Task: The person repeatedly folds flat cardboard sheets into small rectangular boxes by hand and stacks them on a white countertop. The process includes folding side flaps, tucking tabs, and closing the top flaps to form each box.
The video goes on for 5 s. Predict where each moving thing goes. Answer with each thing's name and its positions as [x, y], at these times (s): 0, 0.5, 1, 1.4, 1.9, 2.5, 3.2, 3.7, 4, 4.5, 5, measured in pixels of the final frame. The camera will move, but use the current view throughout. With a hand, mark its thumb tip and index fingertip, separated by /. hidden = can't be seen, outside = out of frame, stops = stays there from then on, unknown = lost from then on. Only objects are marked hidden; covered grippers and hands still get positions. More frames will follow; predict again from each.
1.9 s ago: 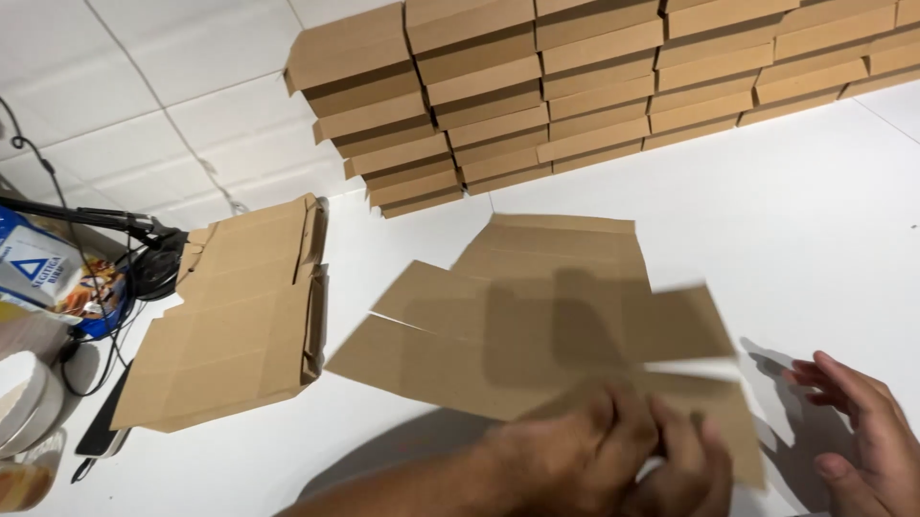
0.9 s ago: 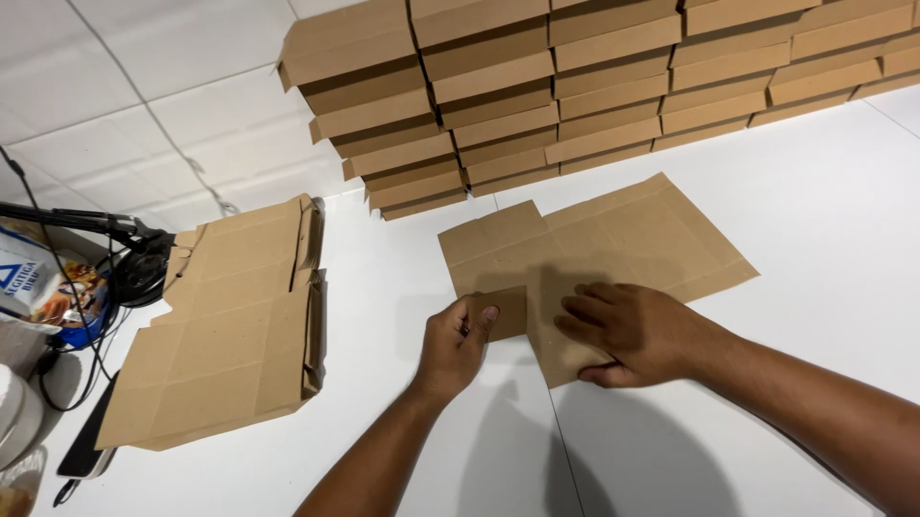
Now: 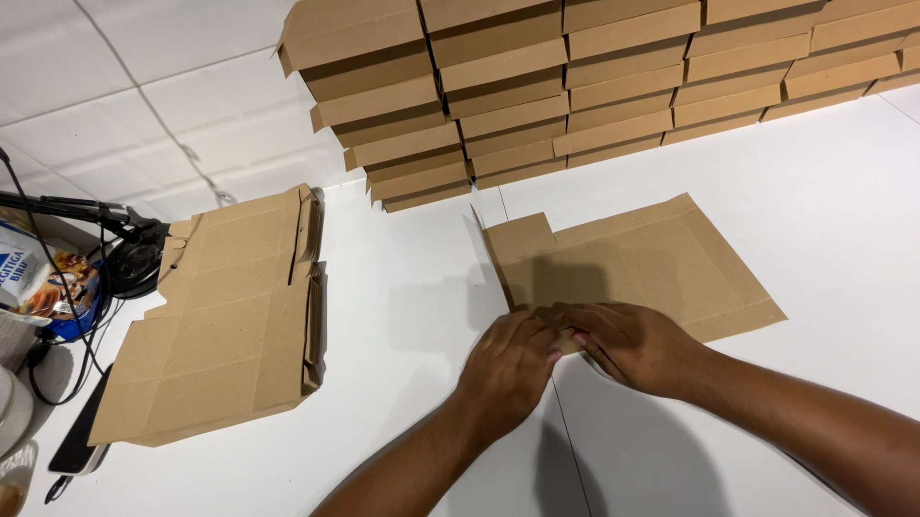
brown cardboard box blank: [618, 280] [606, 284] [607, 284] [607, 284] [609, 291] [609, 290] [602, 283] [603, 269] [583, 271] [540, 282] [527, 303]
left hand: [554, 349]/[554, 333] [524, 342]/[550, 343] [537, 347]/[556, 351] [539, 342]/[563, 336] [535, 343]/[564, 330] [555, 350]/[514, 264] [537, 376]/[497, 269] [542, 374]/[497, 270] [549, 370]/[498, 274] [565, 375]/[506, 273] [551, 328]/[519, 272]
right hand: [578, 337]/[558, 314] [545, 229]/[531, 210] [514, 250]/[472, 229] [505, 208]/[523, 238] [494, 229]/[508, 231] [499, 238]/[506, 251] [641, 238]/[698, 224] [697, 287]/[669, 234] [644, 277]/[629, 296] [613, 327]/[581, 281] [576, 371]/[558, 326]

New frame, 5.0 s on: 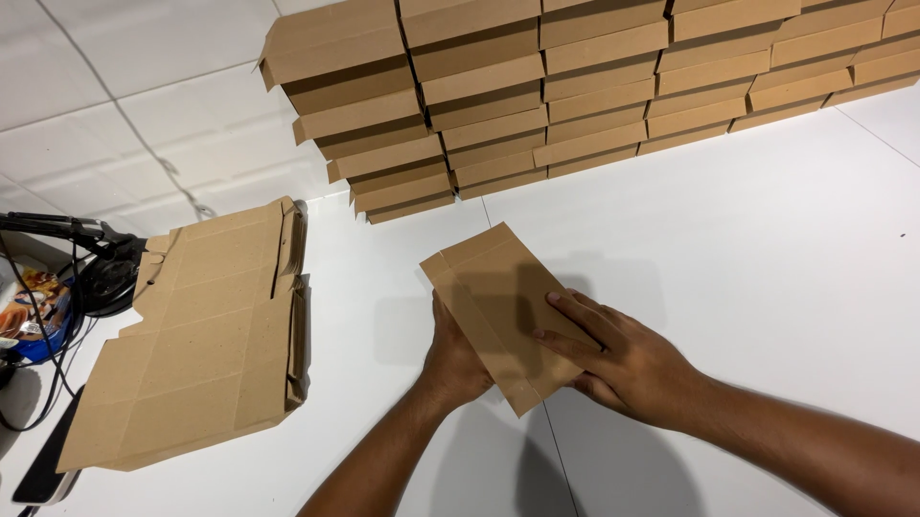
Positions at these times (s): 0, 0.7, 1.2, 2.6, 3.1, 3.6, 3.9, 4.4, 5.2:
brown cardboard box blank: [510, 313] [540, 323] [543, 318] [563, 287] [563, 284] [521, 301] [523, 303] [556, 313] [555, 309]
left hand: [534, 337]/[502, 282] [517, 360]/[472, 284] [493, 342]/[483, 281] unknown
right hand: [560, 379]/[541, 335] [574, 411]/[580, 312] [581, 370]/[590, 281] [603, 339]/[592, 260] [601, 334]/[604, 253] [593, 325]/[598, 251] [603, 314]/[596, 249] [661, 307]/[612, 250] [617, 314]/[639, 230]

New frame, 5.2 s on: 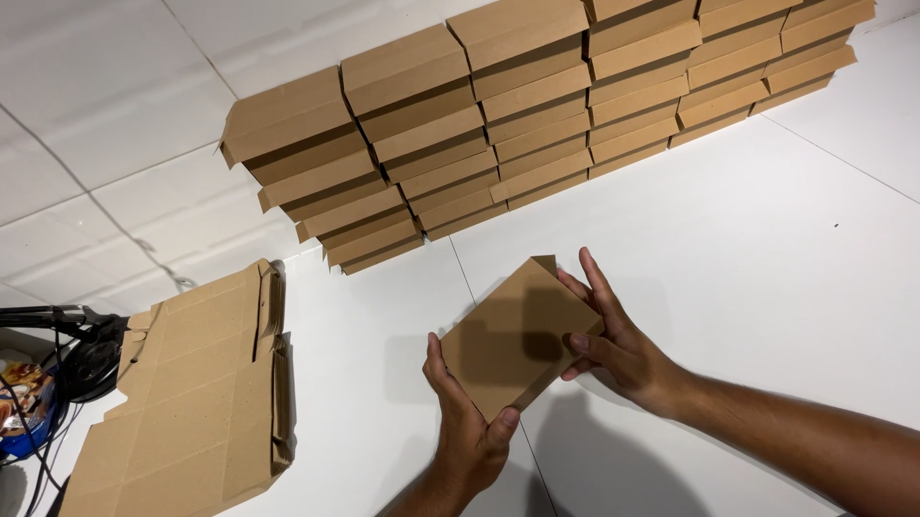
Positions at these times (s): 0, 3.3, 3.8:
brown cardboard box blank: [517, 337] outside hidden
left hand: [512, 406]/[430, 336] [543, 367]/[524, 325] [357, 360]/[337, 339]

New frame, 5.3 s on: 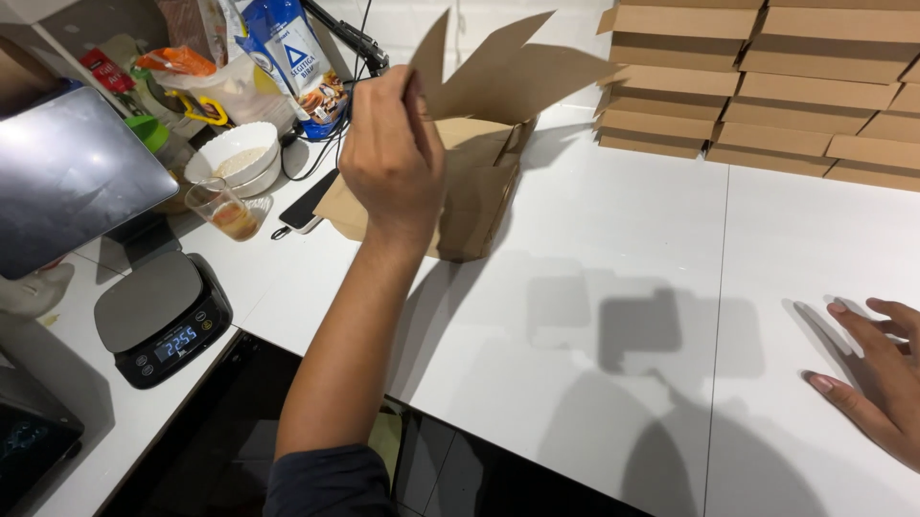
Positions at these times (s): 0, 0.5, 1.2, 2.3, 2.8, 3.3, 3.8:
brown cardboard box blank: [482, 86] [693, 343] [853, 406] [876, 458] [834, 395] [771, 370] [773, 372]
left hand: [407, 90]/[410, 77] [838, 456]/[854, 429] [799, 443]/[793, 439] [767, 343]/[750, 303] [732, 320]/[732, 332] [718, 351]/[667, 343] [731, 356]/[706, 402]
right hand: [822, 380]/[835, 310] [870, 458]/outside outside [804, 512]/[779, 491] [881, 500]/[836, 467] [898, 510]/[880, 469] outside

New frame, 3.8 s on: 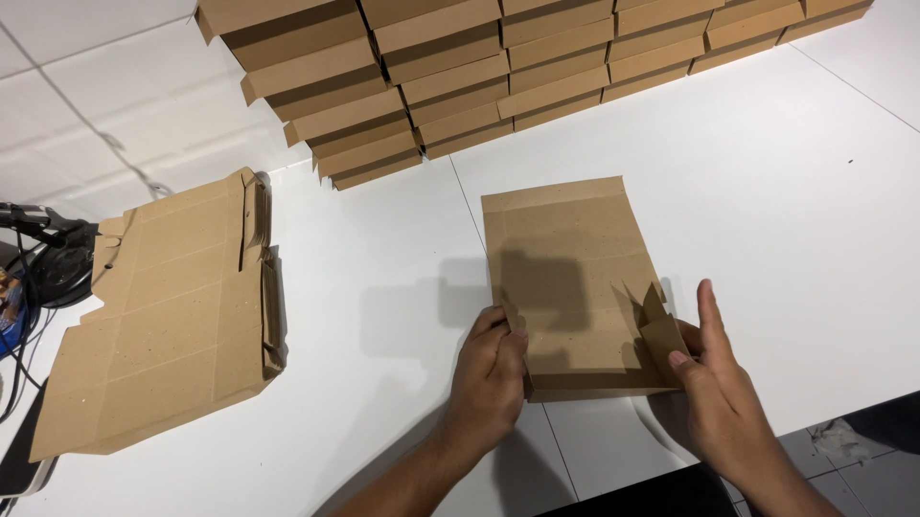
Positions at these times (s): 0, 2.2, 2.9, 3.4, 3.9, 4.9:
brown cardboard box blank: [575, 294] [487, 243] [485, 235] [522, 288] [543, 305] [545, 300]
left hand: [516, 331]/[521, 381] [434, 300]/[436, 271] [438, 286]/[415, 262] [440, 303]/[449, 268] [500, 320]/[483, 264] [504, 396]/[481, 255]
right hand: [685, 355]/[696, 283] [608, 268]/[584, 225] [577, 257]/[568, 232] [620, 224]/[586, 232] [588, 278]/[574, 237] [622, 309]/[626, 323]

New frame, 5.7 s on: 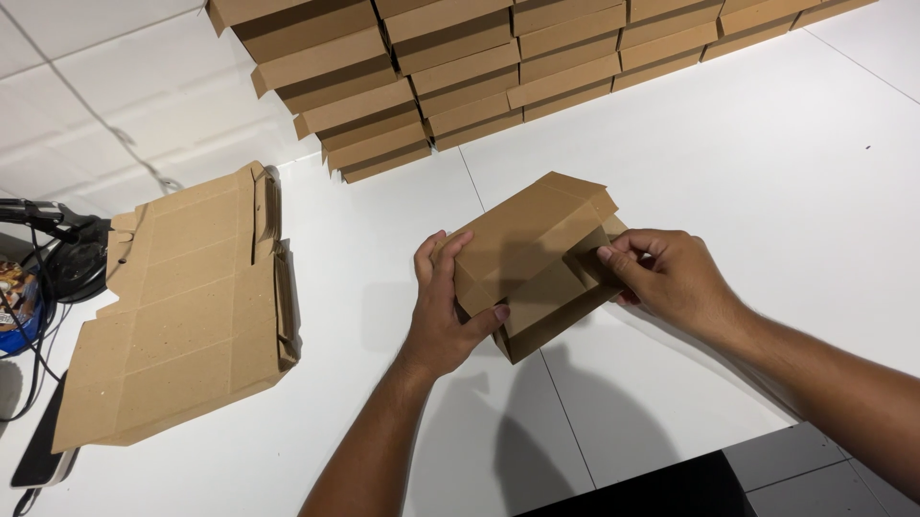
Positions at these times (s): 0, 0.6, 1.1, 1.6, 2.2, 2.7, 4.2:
left hand: [514, 307]/[471, 233] [523, 326]/[475, 238] [516, 317]/[473, 241] [511, 307]/[476, 240] [520, 324]/[478, 251] [524, 330]/[490, 260] [517, 333]/[477, 235]
right hand: [610, 258]/[606, 269] [587, 246]/[585, 240] [591, 246]/[607, 211] [597, 250]/[594, 196] [588, 301]/[591, 245] [583, 274]/[584, 193] [581, 290]/[568, 220]

